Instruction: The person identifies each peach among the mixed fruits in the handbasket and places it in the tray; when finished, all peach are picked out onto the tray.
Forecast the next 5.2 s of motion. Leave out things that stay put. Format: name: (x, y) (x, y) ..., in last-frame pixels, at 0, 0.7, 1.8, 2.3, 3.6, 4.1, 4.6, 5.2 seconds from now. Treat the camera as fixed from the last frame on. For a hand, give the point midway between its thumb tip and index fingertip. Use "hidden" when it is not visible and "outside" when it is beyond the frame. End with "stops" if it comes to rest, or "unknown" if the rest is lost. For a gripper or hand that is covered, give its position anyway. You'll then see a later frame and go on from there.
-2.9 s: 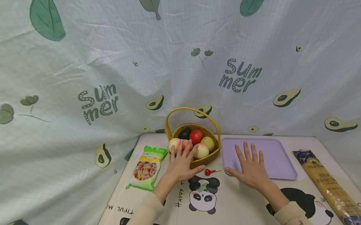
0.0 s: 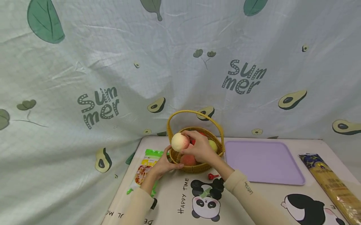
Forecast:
pale peach with pink blush: (180, 142) (237, 148) (236, 170) (237, 168) hidden hidden hidden (237, 168)
pale yellow peach: (203, 155) (203, 155) (203, 155) (203, 155) (203, 156) (201, 155) (199, 150) (227, 138)
right hand: (179, 143) (236, 150) (235, 171) (235, 169) (199, 154) (197, 157) (195, 150) (223, 138)

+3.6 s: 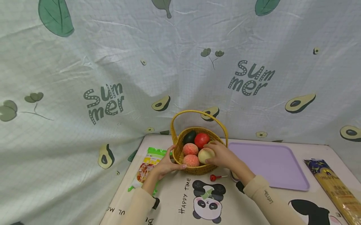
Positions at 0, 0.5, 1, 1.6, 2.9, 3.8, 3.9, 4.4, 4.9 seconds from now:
pale yellow peach: (206, 156) (205, 156) (203, 151) (233, 139) (260, 173) stops
right hand: (202, 155) (200, 157) (198, 150) (228, 140) (254, 171) (254, 170) (254, 170) (234, 151) (190, 158)

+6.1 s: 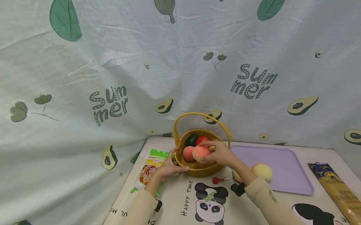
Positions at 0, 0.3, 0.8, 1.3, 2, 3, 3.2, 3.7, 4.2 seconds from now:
large pink speckled peach: (201, 154) (219, 148) (269, 150) (291, 167) (284, 180) (281, 173) stops
right hand: (199, 153) (217, 148) (266, 150) (287, 167) (278, 182) (279, 183) (277, 182) (272, 175) (208, 155)

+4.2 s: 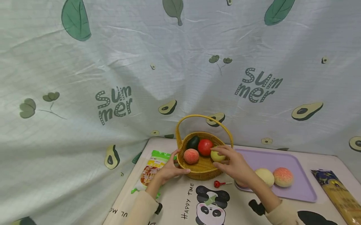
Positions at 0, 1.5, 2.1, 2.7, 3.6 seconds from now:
small reddish-pink peach: (191, 156) (190, 156) (191, 156) (198, 150) (309, 171)
right hand: (210, 158) (187, 156) (187, 157) (194, 152) (304, 169)

